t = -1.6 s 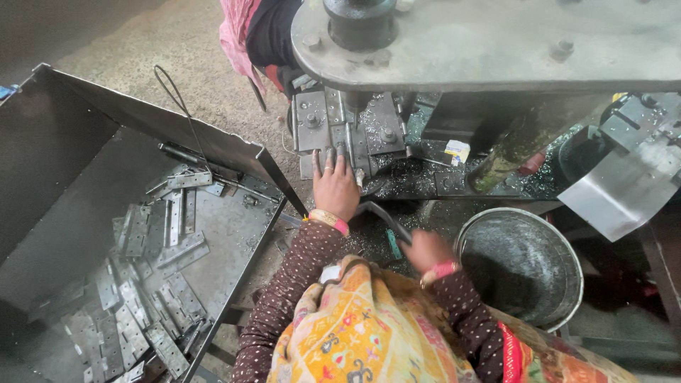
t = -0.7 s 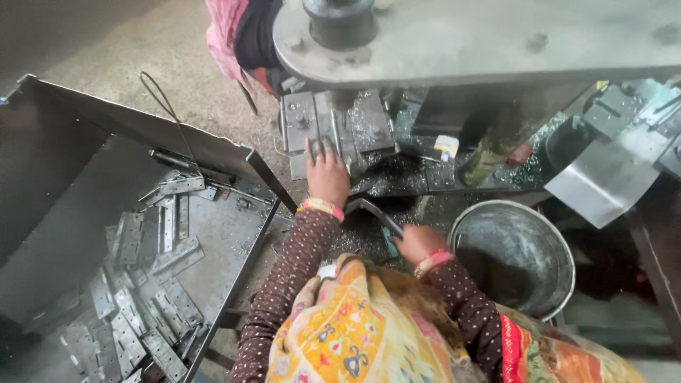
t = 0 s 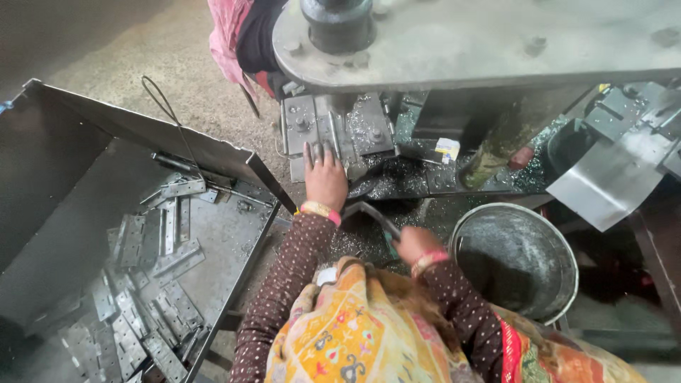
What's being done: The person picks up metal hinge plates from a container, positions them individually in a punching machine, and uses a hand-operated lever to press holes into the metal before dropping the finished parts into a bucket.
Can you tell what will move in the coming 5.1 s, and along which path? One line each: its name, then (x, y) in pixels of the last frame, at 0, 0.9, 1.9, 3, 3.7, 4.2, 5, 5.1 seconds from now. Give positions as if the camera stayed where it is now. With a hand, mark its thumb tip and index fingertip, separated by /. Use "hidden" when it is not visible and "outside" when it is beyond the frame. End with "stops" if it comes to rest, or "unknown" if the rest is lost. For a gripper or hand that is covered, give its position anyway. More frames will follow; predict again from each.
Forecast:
grey steel hinge: (332, 136) (331, 113) (337, 151) (343, 147) (338, 140) (332, 135) (333, 128) (333, 126)
left hand: (344, 164)/(334, 149) (334, 137)/(331, 128) (334, 161)/(331, 158) (353, 173)/(338, 156) (344, 176)/(333, 155) (342, 161)/(330, 144) (336, 156)/(333, 148) (337, 155)/(332, 147)

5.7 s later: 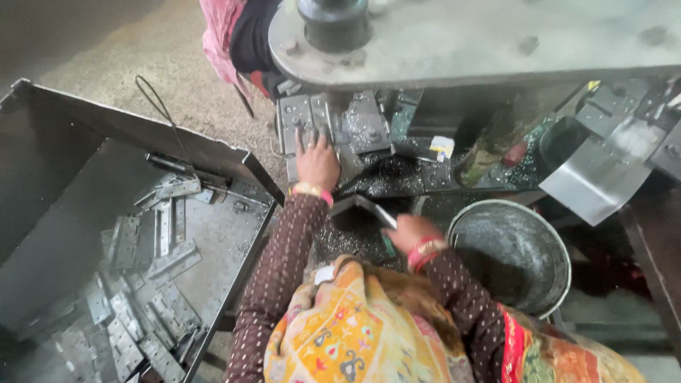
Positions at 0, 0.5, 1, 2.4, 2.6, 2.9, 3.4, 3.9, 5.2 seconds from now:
bent metal lever handle: (377, 211) (378, 217) (385, 213) (389, 213) (387, 218) (384, 217) (384, 214) (380, 212) (381, 226)
grey steel hinge: (176, 310) (173, 308) (171, 307) (218, 268) (217, 252) (320, 190) (339, 155) (337, 160) (337, 148)
left hand: (331, 152)/(327, 145) (323, 170)/(322, 162) (191, 300)/(167, 310) (219, 267)/(211, 256) (220, 258)/(225, 243) (330, 217)/(329, 203) (346, 181)/(337, 164) (348, 185)/(338, 169) (340, 181)/(333, 167)
right hand: (385, 234)/(400, 233) (399, 247)/(413, 247) (400, 242)/(424, 244) (401, 240)/(423, 242) (397, 243)/(418, 244) (395, 243)/(415, 245) (397, 236)/(412, 235) (392, 236)/(410, 236) (390, 249)/(406, 250)

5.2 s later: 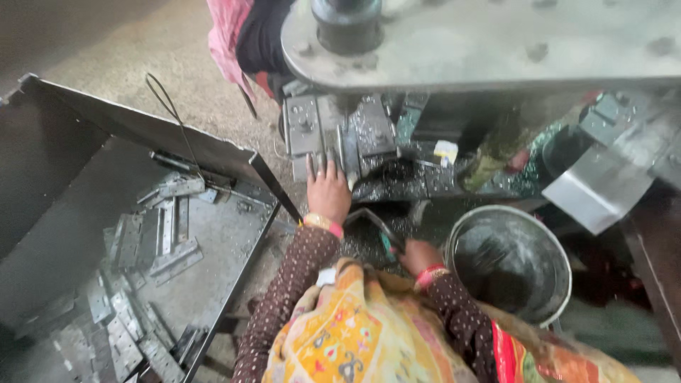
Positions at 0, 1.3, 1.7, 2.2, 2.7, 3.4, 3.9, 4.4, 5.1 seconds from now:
grey steel hinge: (340, 148) (337, 128) (337, 114) (337, 113) (342, 146) (346, 149) (348, 159) (348, 142) (348, 134)
left hand: (343, 181)/(337, 167) (341, 157)/(335, 148) (337, 141)/(335, 139) (336, 141)/(334, 136) (347, 179)/(342, 164) (348, 157)/(345, 151) (348, 188)/(339, 162) (346, 173)/(340, 154) (339, 162)/(337, 145)
right hand: (391, 249)/(406, 251) (391, 242)/(408, 244) (398, 250)/(413, 254) (395, 246)/(409, 249) (390, 239)/(410, 241) (393, 236)/(412, 239) (393, 235)/(412, 237) (396, 244)/(412, 248) (397, 238)/(412, 239)

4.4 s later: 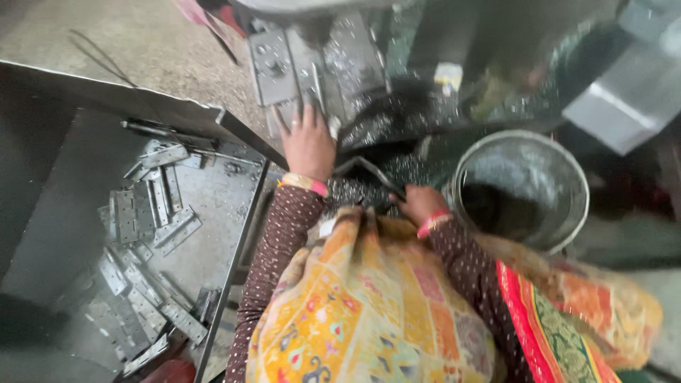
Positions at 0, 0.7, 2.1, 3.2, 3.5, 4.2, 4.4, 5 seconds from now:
bent metal lever handle: (379, 174) (378, 169) (383, 168) (383, 152) (391, 157) (397, 156) (394, 155) (385, 160)
grey steel hinge: (317, 90) (313, 79) (315, 65) (304, 52) stops
narrow folded steel hinge: hidden hidden hidden hidden hidden hidden (194, 305) (204, 293)
silver steel hinge: hidden hidden hidden hidden hidden (202, 243) (215, 220) (218, 207)
blue-grey steel hinge: hidden hidden hidden hidden hidden (146, 288) (160, 283) (160, 283)
left hand: (326, 126)/(316, 105) (317, 115)/(311, 94) (321, 94)/(317, 84) (229, 191)/(215, 188) (147, 307)/(123, 322) (194, 257)/(167, 273) (211, 240)/(188, 241) (160, 330)/(142, 340)
right hand: (391, 197)/(408, 199) (390, 192)/(407, 191) (393, 190)/(409, 192) (398, 183)/(427, 184) (407, 189)/(439, 188) (415, 187)/(448, 189) (411, 188)/(444, 190) (403, 190)/(433, 190)

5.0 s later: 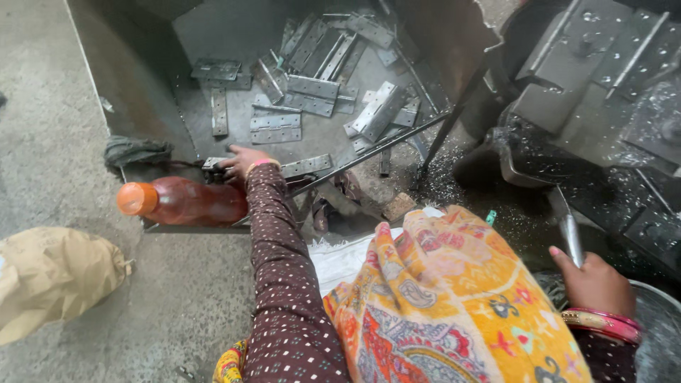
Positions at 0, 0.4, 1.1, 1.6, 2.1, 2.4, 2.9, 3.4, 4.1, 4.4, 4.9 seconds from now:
bent metal lever handle: (564, 211) (564, 212) (567, 212) (565, 208) (562, 211) (562, 209) (559, 215) (553, 218) (545, 215) (550, 214) (534, 225)
brownish steel hinge: (255, 159) (255, 159) (255, 159) (255, 159) (279, 136) (283, 131) (345, 117) outside outside outside outside
shiny folded hinge: (225, 164) (242, 153) (265, 128) (271, 114) stops
left hand: (245, 156)/(228, 150) (268, 146)/(248, 148) (273, 132)/(253, 138) (265, 152)/(251, 135) (266, 144)/(263, 143) (270, 144)/(265, 143) (288, 133)/(275, 115) (517, 121)/(552, 89) (568, 164)/(598, 137) (558, 165)/(567, 138) (565, 152)/(570, 129)
right hand: (555, 250)/(576, 273) (554, 250)/(574, 272) (556, 248)/(576, 271) (556, 248)/(575, 270) (555, 246)/(572, 268) (554, 246)/(571, 267) (550, 246)/(563, 265) (541, 248)/(555, 265) (535, 247)/(547, 261) (541, 247)/(551, 260) (529, 251)/(536, 267)

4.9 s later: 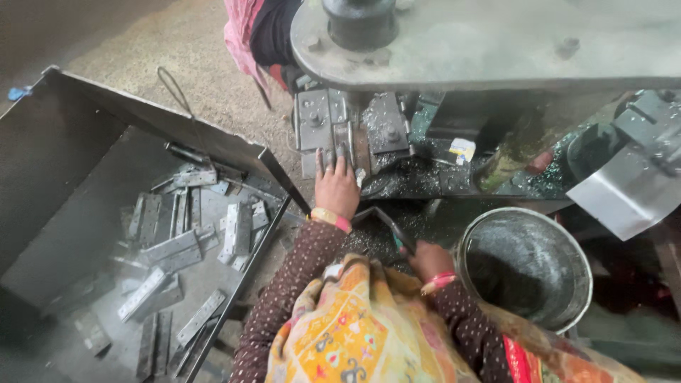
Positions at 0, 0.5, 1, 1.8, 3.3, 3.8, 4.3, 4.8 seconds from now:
bent metal lever handle: (392, 226) (388, 208) (386, 211) (391, 227) (389, 213) (390, 221) (390, 220) (384, 208)
brownish steel hinge: (349, 146) (342, 126) (343, 132) (346, 115) (337, 155) (350, 148) (350, 143) (348, 141)
left hand: (352, 176)/(346, 160) (350, 154)/(343, 146) (346, 158)/(344, 146) (343, 142)/(343, 139) (328, 181)/(316, 158) (355, 180)/(346, 160) (356, 180)/(347, 155) (356, 179)/(345, 161)
right hand: (402, 246)/(418, 252) (404, 238)/(416, 238) (399, 238)/(412, 236) (401, 249)/(413, 251) (395, 226)/(415, 228) (397, 238)/(413, 236) (400, 242)/(414, 241) (394, 234)/(407, 232)

